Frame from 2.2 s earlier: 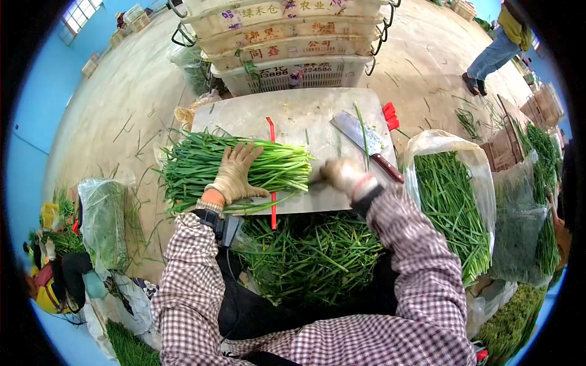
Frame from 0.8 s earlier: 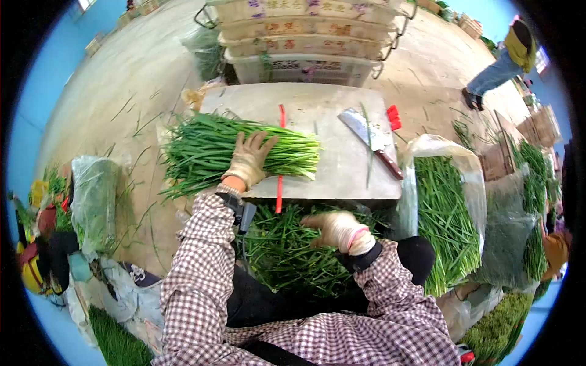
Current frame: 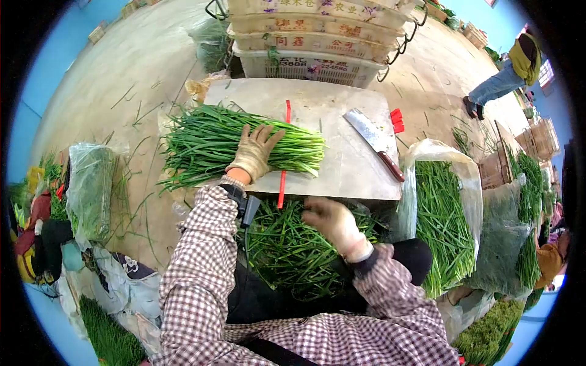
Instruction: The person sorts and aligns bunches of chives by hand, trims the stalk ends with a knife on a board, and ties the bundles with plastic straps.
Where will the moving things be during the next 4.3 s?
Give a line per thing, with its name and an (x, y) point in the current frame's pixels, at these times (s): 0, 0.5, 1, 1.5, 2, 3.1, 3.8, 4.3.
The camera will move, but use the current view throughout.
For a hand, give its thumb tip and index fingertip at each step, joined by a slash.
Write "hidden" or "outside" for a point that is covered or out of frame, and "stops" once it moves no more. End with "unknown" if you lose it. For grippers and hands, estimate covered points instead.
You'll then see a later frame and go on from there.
bunch of green chives: (243, 146) (236, 145) (232, 145) (246, 141) (245, 137) (248, 138) (266, 143) (283, 140)
left hand: (271, 167)/(279, 130) (271, 165)/(280, 131) (277, 171)/(277, 126) (282, 169)/(284, 131) (279, 161)/(292, 136) (291, 165)/(292, 131) (304, 169)/(307, 134) (306, 169)/(312, 130)
right hand: (304, 220)/(308, 205) (276, 240)/(271, 232) (292, 173)/(291, 129) (293, 169)/(295, 131) (294, 167)/(293, 125) (299, 169)/(302, 128) (323, 164)/(322, 134) (362, 129)/(349, 127)

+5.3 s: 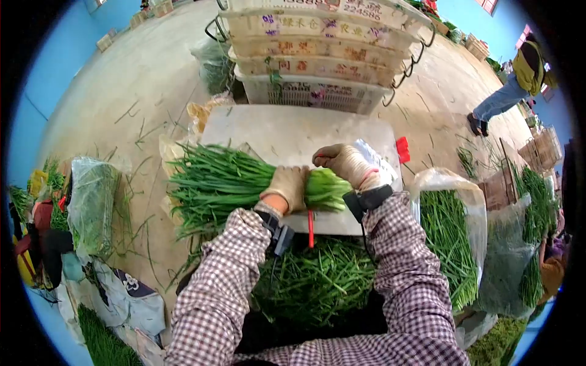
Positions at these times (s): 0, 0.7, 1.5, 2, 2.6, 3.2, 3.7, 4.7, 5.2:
bunch of green chives: (252, 186) (251, 188) (238, 189) (242, 187) (239, 188) (239, 187) (239, 186) (258, 102) (422, 172)
red plastic strap: (309, 206) (310, 177) (325, 182) (326, 181) (336, 183) (342, 179) (336, 172) (315, 152) (377, 74)
left hand: (302, 201)/(302, 169) (300, 204)/(310, 171) (308, 200)/(312, 178) (309, 198)/(306, 186) (313, 212)/(307, 188) (306, 191)/(308, 186) (314, 209)/(310, 185) (408, 254)/(392, 205) outside/(388, 360)
right hand: (317, 162)/(313, 162) (317, 213)/(314, 203) (316, 184)/(318, 181) (317, 197)/(314, 177) (313, 189)/(309, 177) (303, 203)/(323, 193) (312, 194)/(323, 187) (240, 159)/(249, 150) (403, 59)/(405, 60)

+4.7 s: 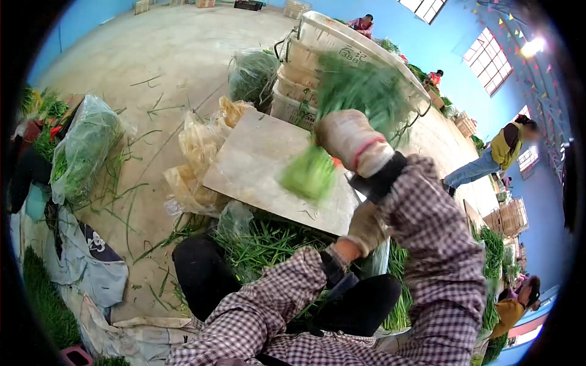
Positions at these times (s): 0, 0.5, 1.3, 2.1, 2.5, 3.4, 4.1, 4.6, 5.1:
bunch of green chives: (348, 114) (406, 181) (336, 281) (351, 112) (283, 141) (281, 185) (287, 180) (293, 182) (293, 185)
red plastic strap: (336, 163) (390, 125) (368, 281) (333, 81) (328, 164) hidden hidden hidden hidden
cleaver with reddish-brown handle: (360, 193) (360, 193) (360, 193) (360, 193) (359, 195) (347, 213) (331, 190) (327, 190) (341, 207)
left hand: (395, 229)/(386, 201) (370, 335)/(381, 322) (359, 263)/(378, 260) (350, 85)/(325, 53) (324, 165)/(328, 151) (323, 208)/(327, 191) (324, 204)/(327, 190) (325, 208)/(331, 192) (326, 210)/(328, 190)
right hand: (325, 139)/(328, 137) (410, 120)/(411, 121) (391, 264)/(382, 253) (346, 168)/(366, 143) (375, 220)/(376, 211) (354, 239)/(362, 228) (339, 210)/(339, 210) (332, 216)/(331, 213) (349, 231)/(347, 231)

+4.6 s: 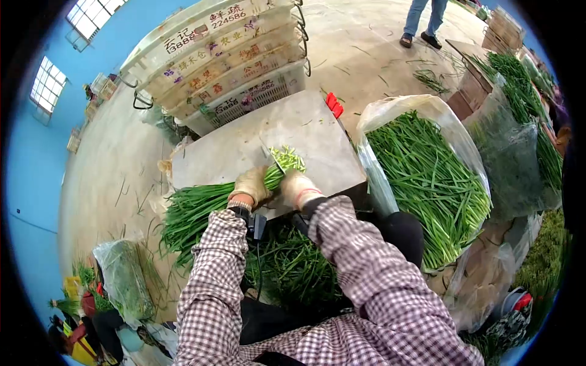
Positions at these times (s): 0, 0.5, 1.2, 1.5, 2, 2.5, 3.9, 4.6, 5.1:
bunch of green chives: (220, 199) (221, 203) (210, 199) (153, 207) (145, 243) (248, 287) hidden hidden hidden
red plastic strap: hidden hidden (242, 189) (147, 199) (124, 227) (173, 245) hidden hidden hidden
cleaver with reddish-brown handle: (276, 162) (291, 174) (277, 147) (312, 241) (320, 159) (325, 163) stops
left hand: (270, 192)/(266, 170) (272, 194)/(261, 173) (252, 200)/(244, 173) (156, 200)/(143, 179) (124, 250)/(104, 222) (153, 267)/(173, 202) (448, 290)/(446, 276) (455, 303)/(448, 286) (446, 282)/(443, 281)
right hand: (288, 190)/(289, 186) (301, 203)/(307, 198) (295, 142)/(290, 140) (332, 235)/(319, 227) (332, 179)/(334, 170) (271, 347)/(257, 219) unknown

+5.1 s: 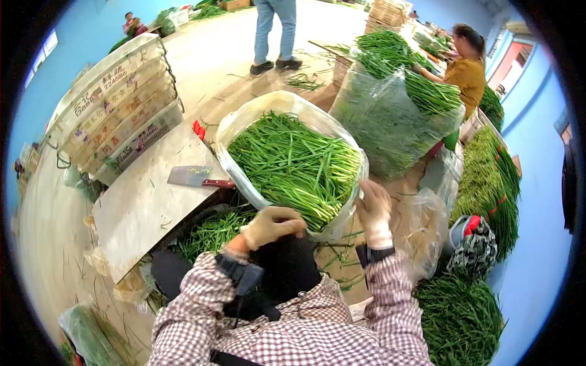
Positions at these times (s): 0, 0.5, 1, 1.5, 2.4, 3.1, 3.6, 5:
bunch of green chives: hidden hidden hidden (290, 185) (284, 193) (281, 183) (280, 191) (314, 170)
left hand: (301, 225)/(303, 226) (182, 233)/(187, 231) (208, 216)/(221, 211) (296, 218)/(301, 223) (288, 220)/(293, 221) (290, 212)/(298, 210) (290, 217)/(294, 219) (308, 190)/(317, 156)
right hand: (361, 196)/(363, 182) (289, 173)/(295, 160) (316, 215)/(331, 195) (327, 202)/(323, 195) (324, 211)/(329, 195) (315, 226)/(311, 193) (316, 212)/(320, 181) (314, 188)/(327, 163)

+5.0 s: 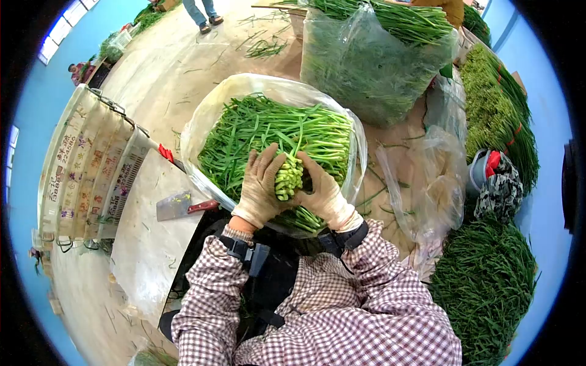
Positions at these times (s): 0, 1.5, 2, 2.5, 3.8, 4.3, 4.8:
bunch of green chives: (286, 174) (217, 153) (205, 182) (88, 168) (112, 247) (142, 241) (146, 253)
left hand: (290, 194)/(284, 155) (236, 163)/(217, 128) (228, 194)/(203, 165) unknown
right hand: (295, 193)/(302, 154) (229, 164)/(206, 131) (215, 145)/(206, 129) (370, 96)/(362, 94) (309, 162)/(309, 162) (175, 253)/(179, 248) (186, 218)/(183, 208)

